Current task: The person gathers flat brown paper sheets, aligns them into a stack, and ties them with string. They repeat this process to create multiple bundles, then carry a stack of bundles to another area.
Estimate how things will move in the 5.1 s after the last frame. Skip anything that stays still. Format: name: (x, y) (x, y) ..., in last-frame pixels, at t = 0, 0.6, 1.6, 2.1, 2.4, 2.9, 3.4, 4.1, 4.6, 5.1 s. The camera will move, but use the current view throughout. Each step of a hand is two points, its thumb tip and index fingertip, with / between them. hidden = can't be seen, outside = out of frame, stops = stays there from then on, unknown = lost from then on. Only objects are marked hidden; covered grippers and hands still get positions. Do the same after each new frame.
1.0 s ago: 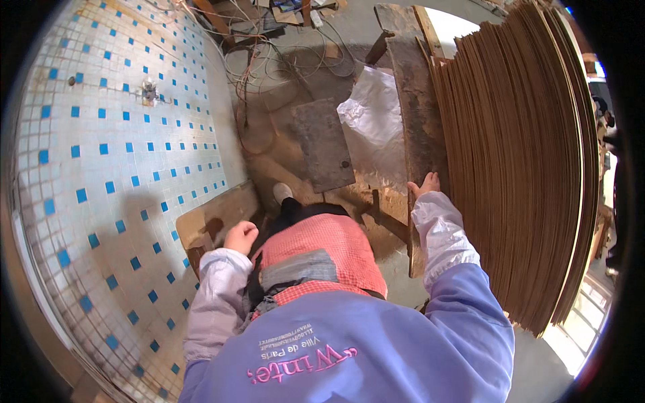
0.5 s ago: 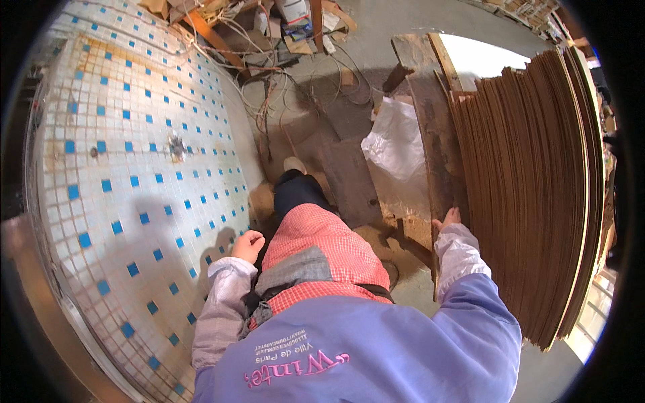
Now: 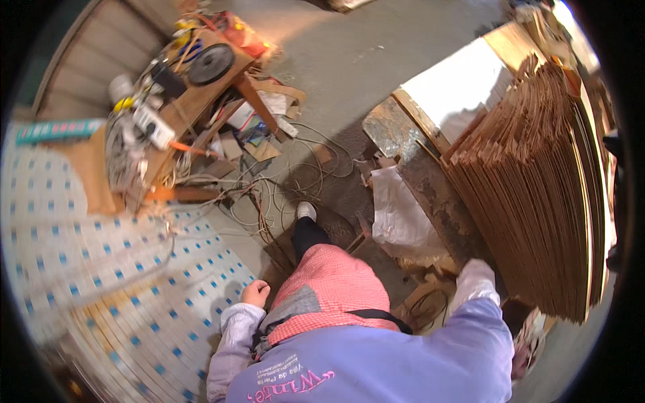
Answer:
clear plastic tying string: (373, 49) (373, 49) (373, 49) (373, 49) (373, 49) (390, 49) (481, 14) (591, 166) (567, 159) (567, 159)
left hand: (268, 287)/(265, 284) (270, 137)/(269, 132) (300, 26)/(296, 26) (343, 2)/(340, 2) (346, 10)/(345, 11) (337, 9)/(339, 8) (356, 11)/(353, 13) outside outside outside
right hand: (464, 270)/(472, 258) (383, 184)/(405, 172) (401, 106)/(406, 113) (426, 56)/(429, 60) (397, 38)/(397, 42) (365, 60)/(369, 64) (511, 7)/(512, 10) (572, 136)/(578, 148) (525, 56)/(527, 59) (484, 21)/(485, 26)

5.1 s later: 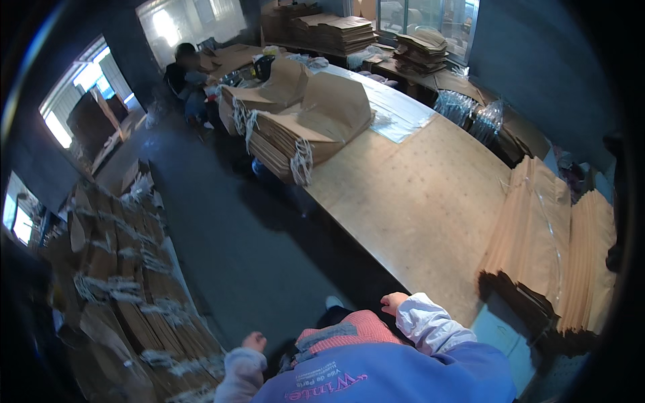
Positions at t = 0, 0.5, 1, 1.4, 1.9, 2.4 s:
tied bundle of brown paper bags: (312, 128) (312, 128) (310, 126) (320, 142) (317, 143) (320, 129)
left hand: (265, 339)/(260, 335) (228, 283)/(226, 280) (246, 120)/(246, 116) (289, 133)/(283, 129) (291, 136)/(290, 141) (292, 118)/(282, 123)
right hand: (382, 310)/(382, 302) (323, 200)/(325, 199) (341, 154)/(351, 160) (342, 160)/(342, 166) (342, 155)/(345, 163) (348, 146)/(339, 153)

